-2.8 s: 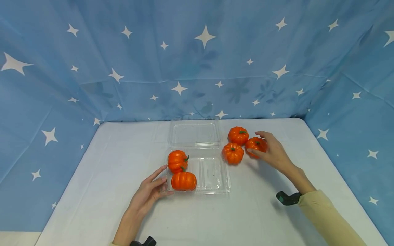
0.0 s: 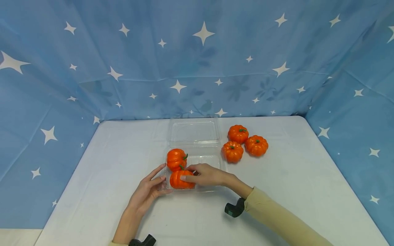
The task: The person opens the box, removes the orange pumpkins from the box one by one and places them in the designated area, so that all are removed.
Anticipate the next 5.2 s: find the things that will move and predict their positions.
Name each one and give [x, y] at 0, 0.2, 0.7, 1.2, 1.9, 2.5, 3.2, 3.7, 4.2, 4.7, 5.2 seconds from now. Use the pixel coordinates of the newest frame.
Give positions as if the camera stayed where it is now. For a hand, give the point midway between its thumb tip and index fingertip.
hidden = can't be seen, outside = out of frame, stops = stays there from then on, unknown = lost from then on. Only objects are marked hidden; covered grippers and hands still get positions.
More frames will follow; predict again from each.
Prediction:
small orange pumpkin: [182, 180] [182, 180] [182, 179] [187, 177] [197, 172] [212, 168] [226, 165] [236, 165] [242, 166] [243, 168] [244, 170]
right hand: [186, 178] [185, 178] [185, 177] [190, 175] [201, 173] [217, 171] [232, 168] [241, 168] [247, 168] [248, 172] [248, 174]

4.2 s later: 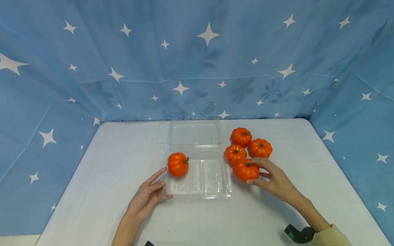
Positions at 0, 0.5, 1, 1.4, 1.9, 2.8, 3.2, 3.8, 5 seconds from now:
right hand: [251, 173] [252, 176] [252, 179] [254, 177] [253, 176] [249, 169] [235, 161] [213, 161] [187, 170]

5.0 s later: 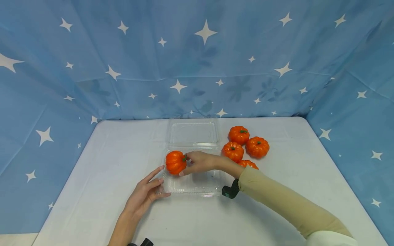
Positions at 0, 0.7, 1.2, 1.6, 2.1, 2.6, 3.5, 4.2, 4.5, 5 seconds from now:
small orange pumpkin: [176, 163] [176, 162] [177, 164] [177, 167] [177, 175] [181, 174] [197, 168] [221, 164] [230, 162] [247, 159]
right hand: [184, 168] [181, 164] [178, 163] [177, 167] [178, 175] [183, 173] [198, 168] [223, 164] [233, 161] [251, 158]

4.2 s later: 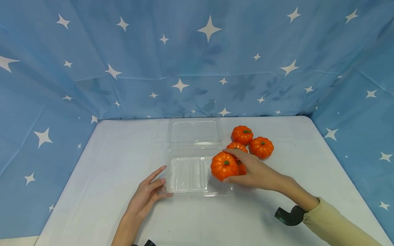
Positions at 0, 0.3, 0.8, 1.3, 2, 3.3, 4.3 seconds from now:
small orange pumpkin: [225, 167] [234, 164] [252, 161] [264, 160] [276, 166] stops
right hand: [227, 166] [237, 163] [256, 159] [269, 159] [280, 165] [280, 168] [278, 166]

